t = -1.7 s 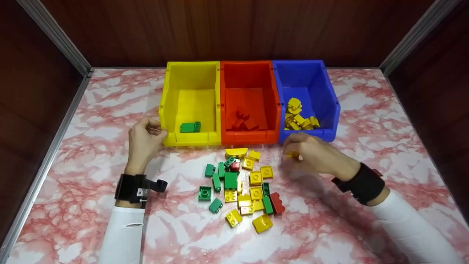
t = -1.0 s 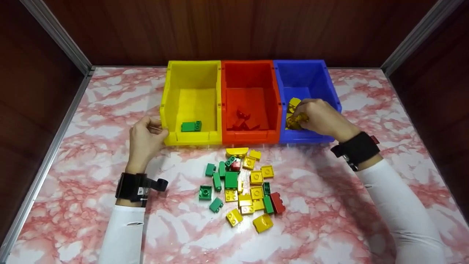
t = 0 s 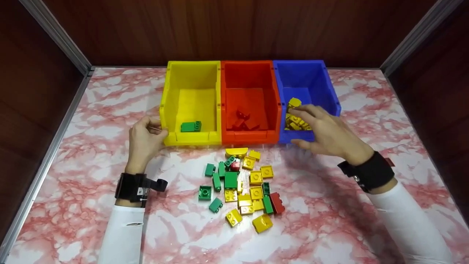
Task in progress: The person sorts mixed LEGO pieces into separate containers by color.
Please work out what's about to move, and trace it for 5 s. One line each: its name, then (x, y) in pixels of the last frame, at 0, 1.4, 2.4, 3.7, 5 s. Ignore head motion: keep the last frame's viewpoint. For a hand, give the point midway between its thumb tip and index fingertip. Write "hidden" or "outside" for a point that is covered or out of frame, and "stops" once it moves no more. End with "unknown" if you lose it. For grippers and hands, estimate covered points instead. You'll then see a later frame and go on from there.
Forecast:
square yellow brick: (267, 172) (273, 170) (307, 121) (312, 121) (312, 121)
small yellow brick: (254, 155) (254, 155) (254, 155) (254, 155) (269, 155)
right hand: (294, 126) (271, 172) (311, 121) (263, 154) (268, 158)

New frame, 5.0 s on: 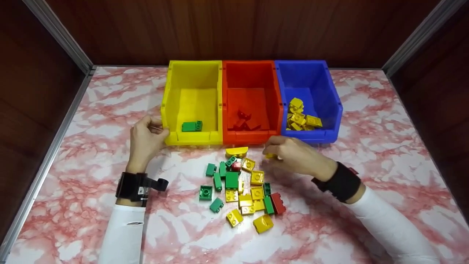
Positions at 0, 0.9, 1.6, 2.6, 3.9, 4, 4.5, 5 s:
small yellow brick: (270, 155) (310, 122) hidden hidden hidden hidden hidden hidden
flat square yellow brick: (257, 177) (257, 177) (257, 177) (257, 176) (310, 122) (312, 118) stops
right hand: (269, 159) (306, 124) (296, 124) (255, 179) (297, 122) (301, 117) (307, 116) (285, 119)

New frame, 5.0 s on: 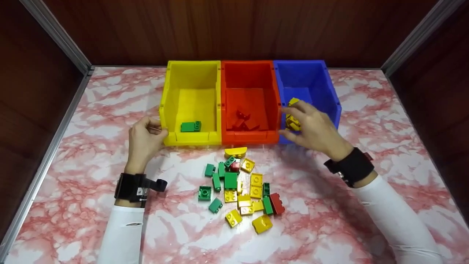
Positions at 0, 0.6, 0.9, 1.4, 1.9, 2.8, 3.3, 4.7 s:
long curved yellow brick: (235, 152) (235, 152) (233, 152) (235, 153) (251, 144) (301, 112) (294, 120) hidden
right hand: (283, 119) (241, 151) (237, 150) (240, 153) (258, 144) (302, 112) (292, 121) (249, 161)

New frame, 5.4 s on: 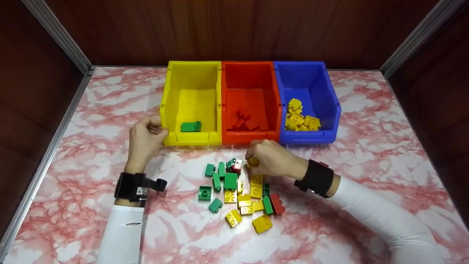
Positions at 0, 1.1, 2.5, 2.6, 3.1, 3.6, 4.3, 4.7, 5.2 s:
square yellow brick: (253, 161) (309, 118) (301, 121) stops
large red brick: (277, 204) (277, 204) (277, 204) (277, 204) (277, 203) (282, 198) (270, 144) (259, 118) (251, 120)
right hand: (252, 163) (306, 117) (277, 180) (277, 188) (278, 204) (282, 199) (267, 145) (260, 118) (251, 122)

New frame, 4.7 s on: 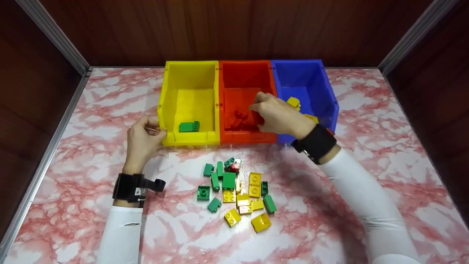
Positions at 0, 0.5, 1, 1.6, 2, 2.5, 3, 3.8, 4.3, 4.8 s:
flat square yellow brick: (255, 179) (255, 179) (255, 179) (255, 179) (255, 177) (261, 162) (261, 163) (282, 150) (297, 114) (294, 111)
right hand: (258, 118) (249, 121) (247, 129) (256, 171) (255, 175) (261, 161) (257, 168) (278, 154) (293, 116) (293, 112)

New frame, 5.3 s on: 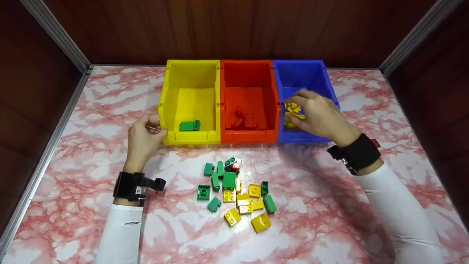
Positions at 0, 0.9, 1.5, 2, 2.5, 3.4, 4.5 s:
small red brick: (234, 166) (234, 166) (238, 167) (248, 139) (244, 124) hidden hidden
right hand: (289, 109) (238, 163) (241, 169) (245, 141) (243, 123) (254, 146) (271, 212)

